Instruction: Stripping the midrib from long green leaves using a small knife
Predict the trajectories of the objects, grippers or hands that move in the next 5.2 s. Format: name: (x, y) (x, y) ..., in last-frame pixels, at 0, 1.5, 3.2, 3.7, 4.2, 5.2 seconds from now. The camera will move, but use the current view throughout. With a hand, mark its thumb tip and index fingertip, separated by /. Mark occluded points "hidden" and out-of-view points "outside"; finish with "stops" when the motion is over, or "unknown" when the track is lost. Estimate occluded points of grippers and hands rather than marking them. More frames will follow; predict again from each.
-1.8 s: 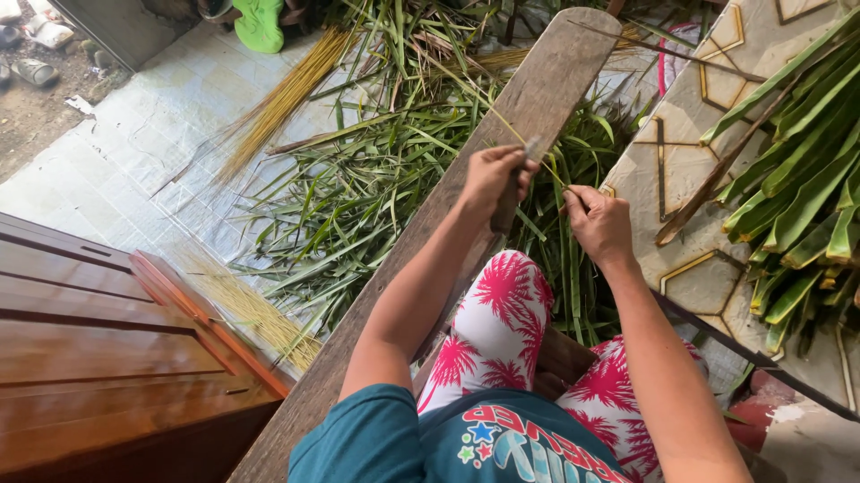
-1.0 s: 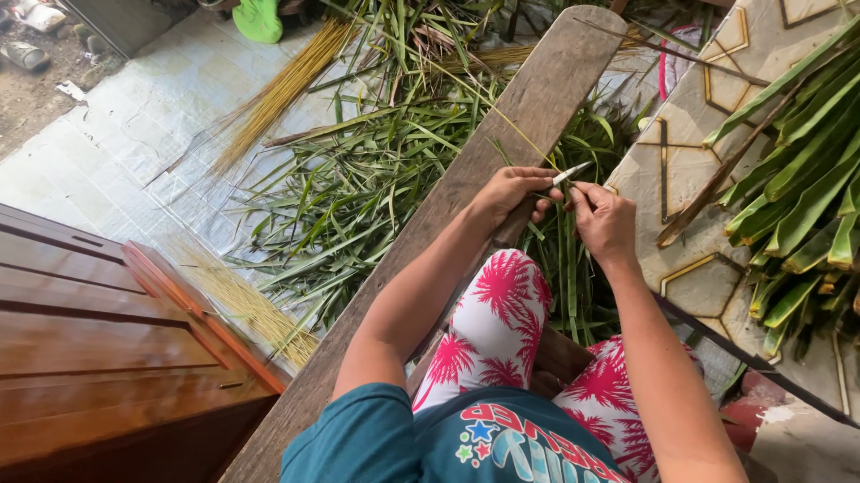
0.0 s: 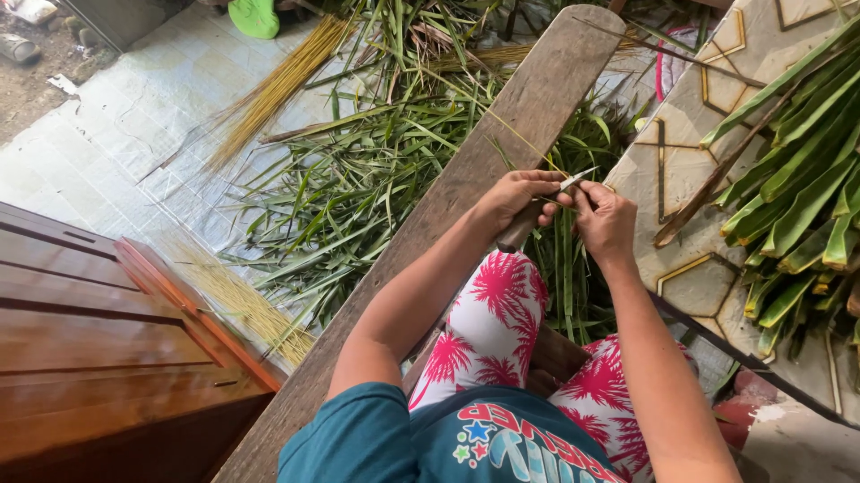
small knife with dark handle: (544, 201) (539, 199) (430, 140) (448, 167) (471, 124) (526, 191)
thin yellow leaf midrib: (500, 121) (505, 88) hidden hidden hidden (686, 258)
left hand: (561, 183)/(565, 175) (554, 182)/(561, 169) (423, 113)/(420, 111) (452, 141)/(453, 128) (461, 129)/(476, 102) (549, 170)/(550, 174)

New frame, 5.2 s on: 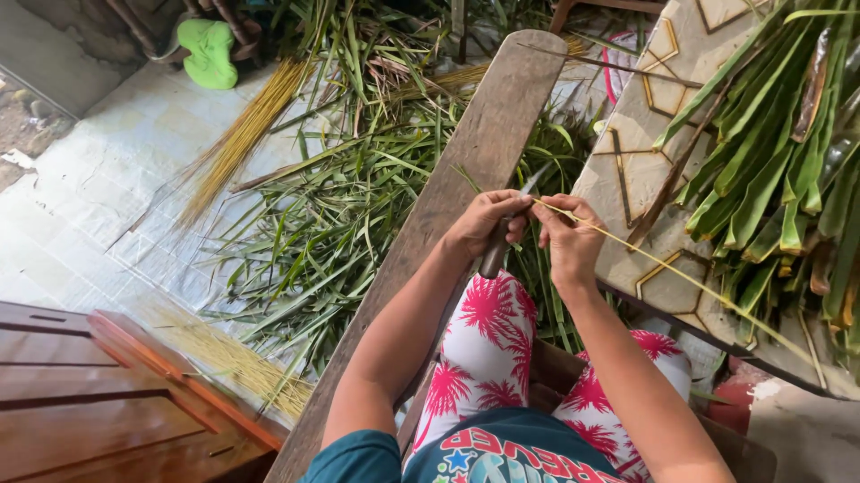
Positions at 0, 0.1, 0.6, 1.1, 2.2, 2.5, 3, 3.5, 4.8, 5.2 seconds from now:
small knife with dark handle: (509, 223) (507, 219) (499, 205) (496, 202) (519, 198) (518, 197) (506, 192) (507, 187) (499, 191) (465, 185)
thin yellow leaf midrib: (672, 271) (668, 292) (656, 337) (537, 200) (552, 177) (552, 177) (543, 174) (542, 173) (544, 182) (547, 172)
left hand: (528, 200)/(530, 203) (526, 197)/(527, 201) (517, 188)/(515, 193) (508, 178)/(510, 183) (532, 173)/(528, 145) (529, 173)/(525, 143) (515, 161)/(520, 147) (506, 157)/(513, 143) (513, 165)/(521, 149) (474, 151)/(479, 132)
right hand: (535, 204)/(543, 202) (531, 204)/(539, 202) (536, 255)/(532, 252) (555, 226)/(550, 218) (562, 195)/(556, 189) stops

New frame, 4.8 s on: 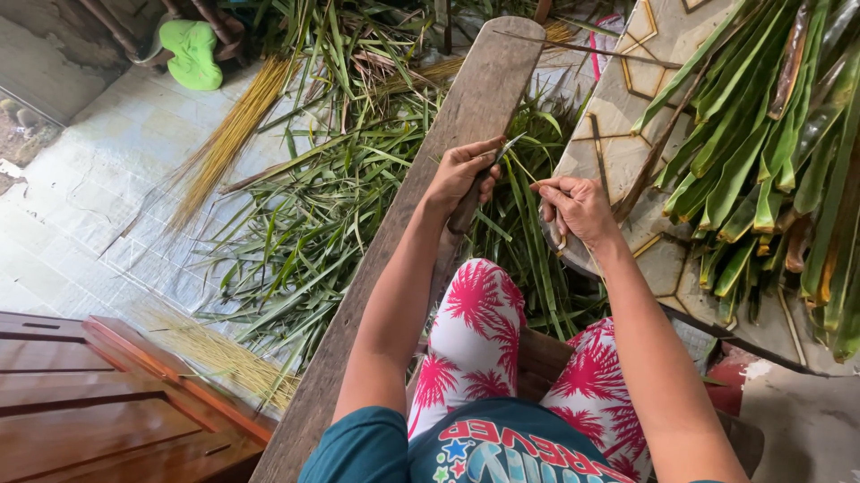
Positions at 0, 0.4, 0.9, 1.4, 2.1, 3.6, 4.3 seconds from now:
small knife with dark handle: (481, 182) (446, 177) (501, 189) (488, 181) (496, 191) (485, 178) (492, 189)
left hand: (494, 155)/(502, 138) (453, 142)/(458, 122) (516, 168)/(507, 123) (500, 157)/(501, 132) (514, 170)/(507, 127) (493, 147)/(501, 129) (513, 168)/(510, 125)

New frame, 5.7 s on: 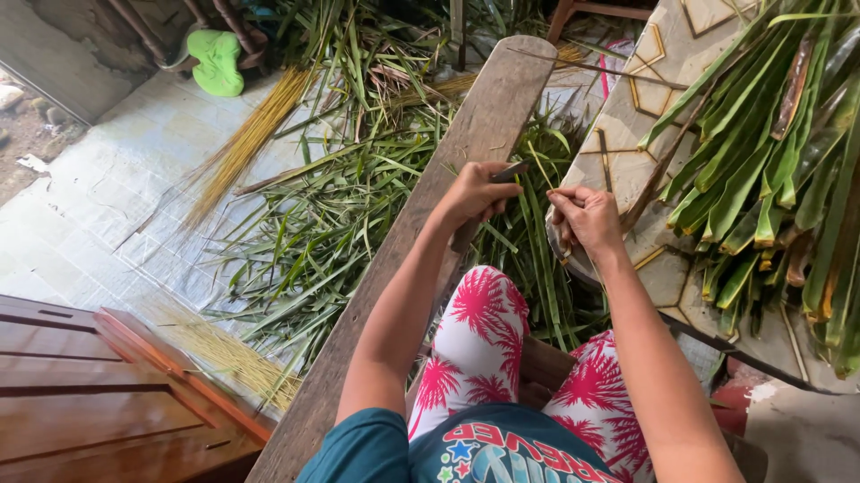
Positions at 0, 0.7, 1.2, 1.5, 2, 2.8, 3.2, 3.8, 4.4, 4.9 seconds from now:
small knife with dark handle: (489, 192) (408, 147) (151, 297) (208, 378) (223, 373) (238, 363) (270, 268) (527, 222) (531, 233) (525, 232)
thin yellow leaf midrib: (540, 169) (499, 186) (144, 358) (157, 368) (176, 359) hidden hidden hidden hidden hidden
left hand: (518, 190)/(522, 171) (416, 157)/(415, 157) (166, 288)/(162, 293) (194, 366)/(191, 367) (194, 376)/(200, 378) (219, 346)/(218, 351) (256, 234)/(266, 224) (543, 200)/(560, 206) (557, 213)/(559, 217) (547, 202)/(550, 205)
right hand: (550, 196)/(549, 194) (527, 218)/(524, 213) (532, 216)/(531, 215) (543, 217)/(541, 217) (556, 211)/(554, 212) (560, 210)/(557, 208) (558, 212)/(557, 213) (561, 205)/(564, 217) (564, 208)/(561, 210) (560, 205)/(564, 197)

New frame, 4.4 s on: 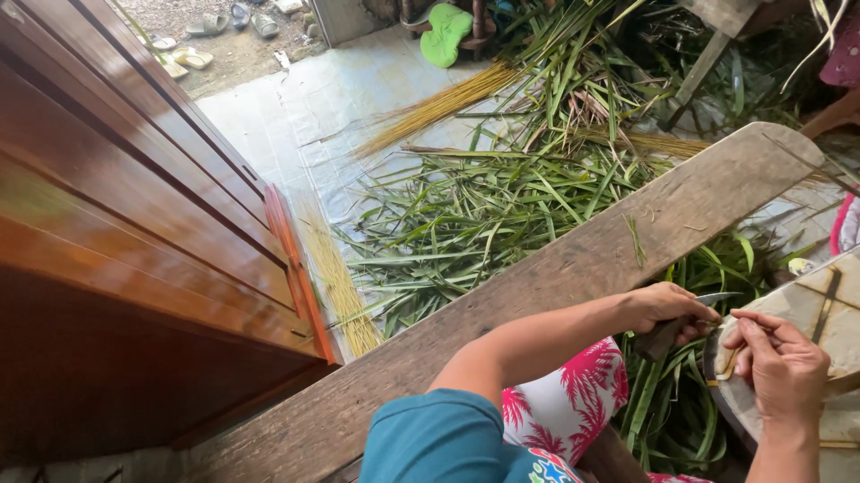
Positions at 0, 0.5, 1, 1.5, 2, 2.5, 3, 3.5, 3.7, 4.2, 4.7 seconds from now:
small knife with dark handle: (675, 322) (670, 317) (604, 271) (599, 267) (652, 287) (671, 304) stops
left hand: (719, 318)/(718, 323) (715, 301)/(716, 306) (637, 250)/(637, 252) (627, 250)/(628, 252) (691, 274)/(690, 277) (716, 297)/(714, 300) stops
right hand: (740, 318)/(735, 317) (738, 313)/(747, 307) (655, 259)/(657, 250) (652, 261)/(646, 261) (817, 369)/(812, 352) outside outside outside outside outside outside

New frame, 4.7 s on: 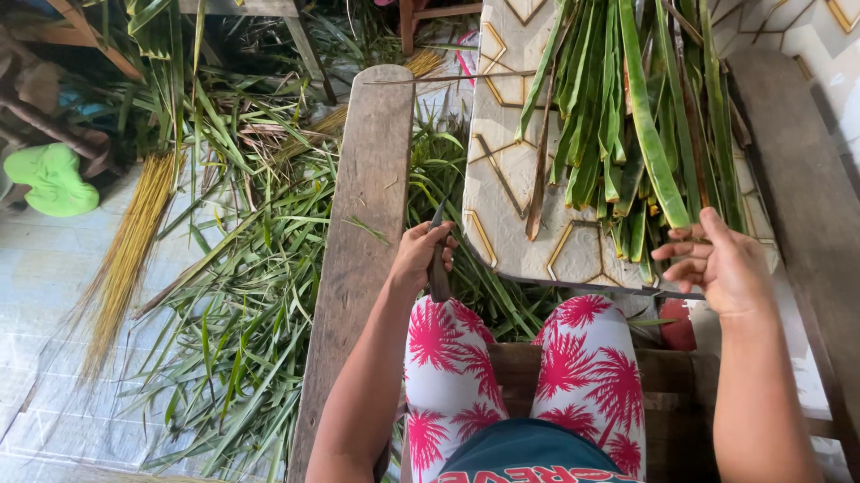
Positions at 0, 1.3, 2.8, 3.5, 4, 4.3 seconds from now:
small knife with dark handle: (438, 254) (437, 248) (407, 267) stops
long green palm leaf: (642, 114) hidden (365, 125) (368, 123) (360, 124) (338, 127)
left hand: (449, 223)/(452, 226) (440, 217)/(449, 221) (404, 239)/(414, 225) stops

